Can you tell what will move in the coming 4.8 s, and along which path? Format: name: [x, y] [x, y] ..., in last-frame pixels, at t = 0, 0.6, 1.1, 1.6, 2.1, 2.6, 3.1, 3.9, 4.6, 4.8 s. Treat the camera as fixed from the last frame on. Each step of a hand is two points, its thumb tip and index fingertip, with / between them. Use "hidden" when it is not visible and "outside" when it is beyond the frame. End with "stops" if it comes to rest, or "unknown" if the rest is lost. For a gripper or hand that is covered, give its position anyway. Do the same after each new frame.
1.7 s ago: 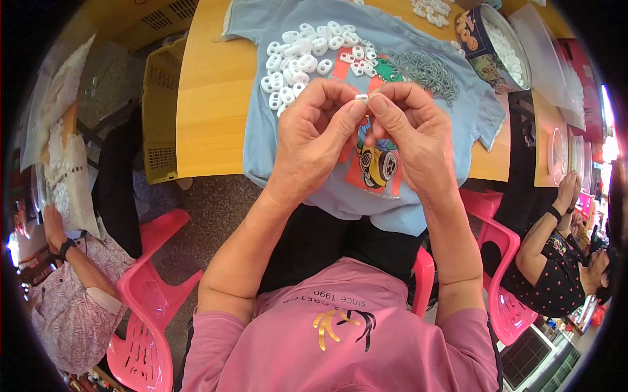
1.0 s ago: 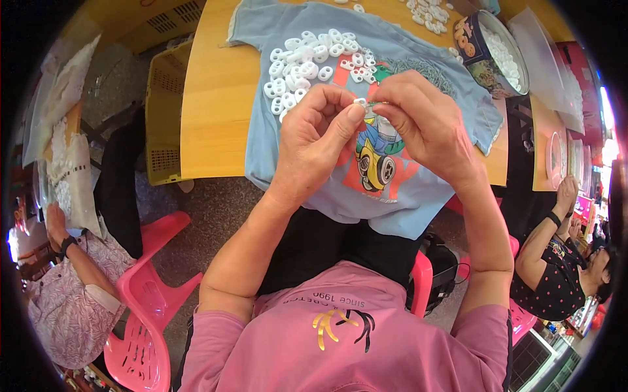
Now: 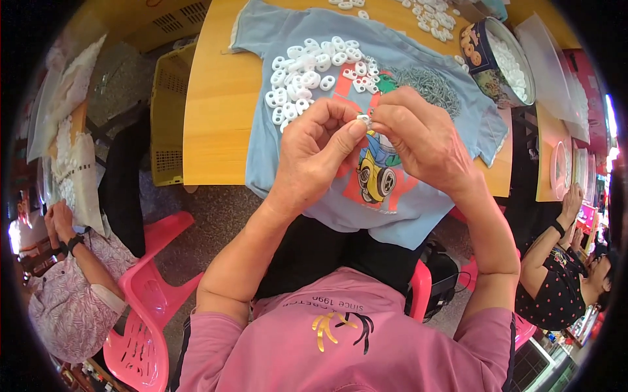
small white plastic insert: [363, 119] [357, 119] [362, 119] [354, 108] stops
white oval plastic shell: [328, 82] [328, 82] [348, 88] [370, 94] [376, 102] [376, 111] [378, 112] [380, 106] [374, 107] [371, 108]
thin metal wire hook: [370, 121] [368, 119] [372, 119] [362, 113] [361, 108] [360, 114] stops
left hand: [359, 123]/[358, 124] [355, 125]/[351, 126] [362, 125]/[356, 127] [351, 116]/[351, 108] stops
right hand: [380, 126]/[379, 114] [377, 101]/[373, 98] [344, 82]/[338, 69] [380, 95]/[368, 82] [378, 101]/[376, 92] [390, 111]/[377, 93] [386, 113]/[380, 101] [395, 113]/[382, 102] [382, 117]/[378, 97] [379, 116]/[378, 96]

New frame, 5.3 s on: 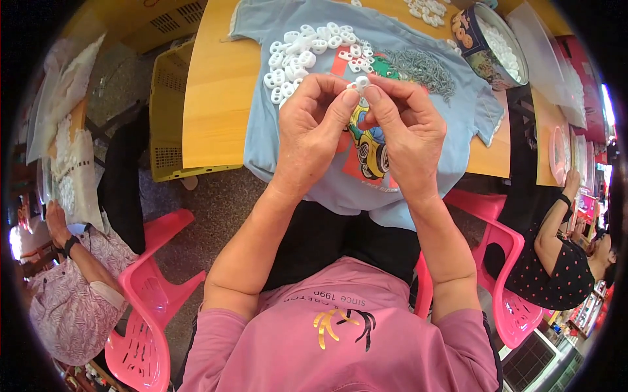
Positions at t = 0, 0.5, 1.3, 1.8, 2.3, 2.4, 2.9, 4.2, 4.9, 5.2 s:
white oval plastic shell: [362, 83] [361, 82] [330, 131] [187, 100] hidden hidden hidden hidden hidden hidden
small white plastic insert: hidden hidden hidden hidden hidden hidden [380, 87] [374, 104] stops
left hand: [355, 92]/[350, 94] [355, 91]/[352, 92] [335, 138]/[357, 125] [199, 99]/[200, 85] [189, 103]/[177, 81] [243, 103]/[245, 80] [375, 86]/[369, 80] [370, 107]/[371, 102] stops
right hand: [372, 94]/[371, 80] [373, 91]/[368, 80] [356, 136]/[348, 74] [370, 91]/[366, 80] [357, 65]/[361, 59] [364, 58]/[368, 57] [393, 86]/[384, 94] [429, 96]/[427, 88] [429, 94]/[431, 87] [423, 91]/[424, 84]

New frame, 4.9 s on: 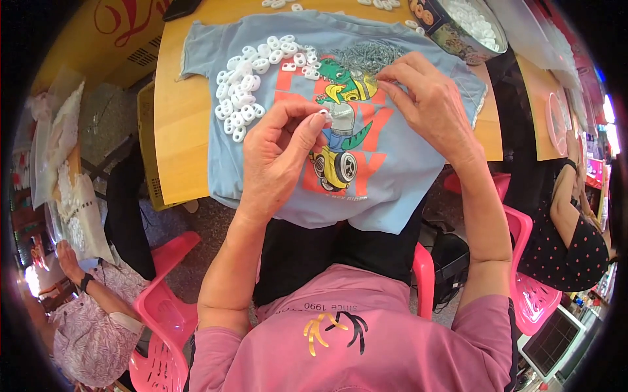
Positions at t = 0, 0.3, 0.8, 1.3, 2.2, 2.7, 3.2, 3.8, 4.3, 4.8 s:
small white plastic insert: [325, 115] [325, 113] [326, 113] [318, 104] [315, 105] [314, 105] [315, 105] [314, 106] [312, 106] [330, 116]
thin metal wire hook: hidden hidden hidden [356, 79] [339, 95] [354, 81] [362, 83] [367, 87] [371, 88] [364, 96]
left hand: [320, 120]/[323, 112] [320, 119]/[323, 112] [322, 119]/[324, 112] [314, 111]/[319, 103] [313, 110]/[319, 105] [313, 112]/[316, 104] [314, 111]/[317, 105] [312, 111]/[313, 105] [311, 111]/[314, 105] [328, 121]/[330, 108]
right hand: [389, 87]/[390, 79] [381, 86]/[382, 78] [372, 83]/[372, 77] [364, 80]/[356, 64] [350, 86]/[331, 84] [365, 77]/[358, 81] [374, 72]/[364, 84] [378, 76]/[358, 79] [379, 84]/[363, 73] [377, 92]/[361, 71]

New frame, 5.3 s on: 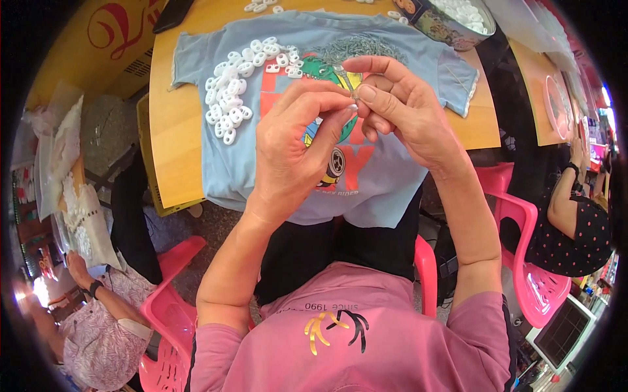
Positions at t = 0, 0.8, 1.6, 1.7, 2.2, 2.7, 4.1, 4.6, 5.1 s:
small white plastic insert: [352, 108] [352, 94] [330, 102] [318, 103] [291, 108] [303, 111] [305, 109] stops
thin metal wire hook: [352, 91] [365, 97] [366, 99] [365, 100] [355, 108] [345, 116] [316, 119] [314, 111] [320, 120]
left hand: [343, 114]/[345, 104] [345, 89]/[348, 91] [324, 104]/[327, 101] [310, 105]/[314, 100] [282, 111]/[288, 105] [298, 114]/[302, 107] [306, 117]/[305, 116] stops
right hand: [363, 87]/[345, 67] [375, 93]/[376, 56] [381, 85]/[370, 75] [388, 80]/[382, 71] [356, 138]/[354, 130] [356, 126]/[351, 115] [319, 102]/[318, 101] [321, 103]/[316, 100] [330, 103]/[324, 99]

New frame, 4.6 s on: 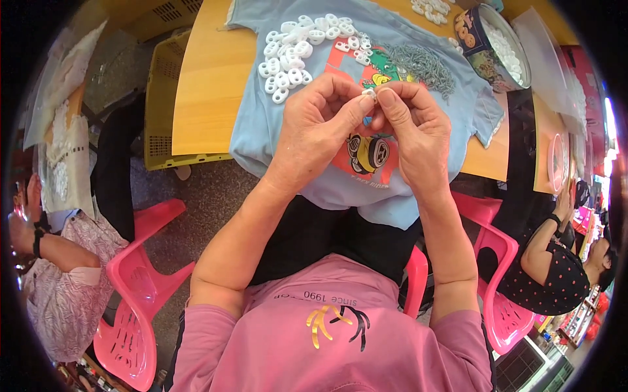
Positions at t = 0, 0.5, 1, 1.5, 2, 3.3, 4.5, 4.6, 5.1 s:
small white plastic insert: [368, 93] [371, 96] [372, 97] [372, 103] [372, 98] [374, 106] [365, 91] stops
thin metal wire hook: [375, 99] [377, 110] [378, 111] [379, 109] [380, 103] [381, 115] [374, 103] stops
white oval plastic shell: hidden hidden hidden hidden hidden [318, 35] [371, 87] [371, 88] [376, 92]
left hand: [369, 99]/[364, 100] [370, 103]/[367, 101] [372, 104]/[368, 102] [372, 110]/[368, 108] [374, 103]/[368, 106] [375, 113]/[368, 111] [365, 97]/[363, 93] stops
right hand: [385, 95]/[377, 90] [393, 98]/[384, 92] [389, 99]/[385, 97] [383, 104]/[388, 102] [391, 99]/[395, 99] [344, 53]/[335, 41] [383, 101]/[371, 78] [386, 99]/[370, 81] [389, 91]/[369, 91]

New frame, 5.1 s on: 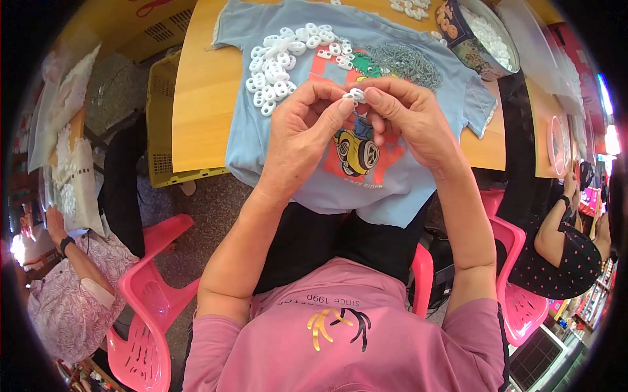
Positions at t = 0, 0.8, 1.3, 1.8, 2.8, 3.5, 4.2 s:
white oval plastic shell: [358, 95] [365, 87] [359, 90] [353, 87] [344, 102] [240, 59] hidden
left hand: [348, 102]/[349, 99] [347, 99]/[345, 96] [350, 97]/[347, 99] [349, 95]/[345, 101] [340, 100]/[366, 97] [245, 62]/[265, 45] [205, 90]/[203, 71]
right hand: [371, 93]/[353, 95] [375, 92]/[358, 79] [367, 98]/[362, 80] [361, 96]/[355, 79] [359, 103]/[356, 61] [359, 70]/[352, 54] [329, 67]/[333, 60]

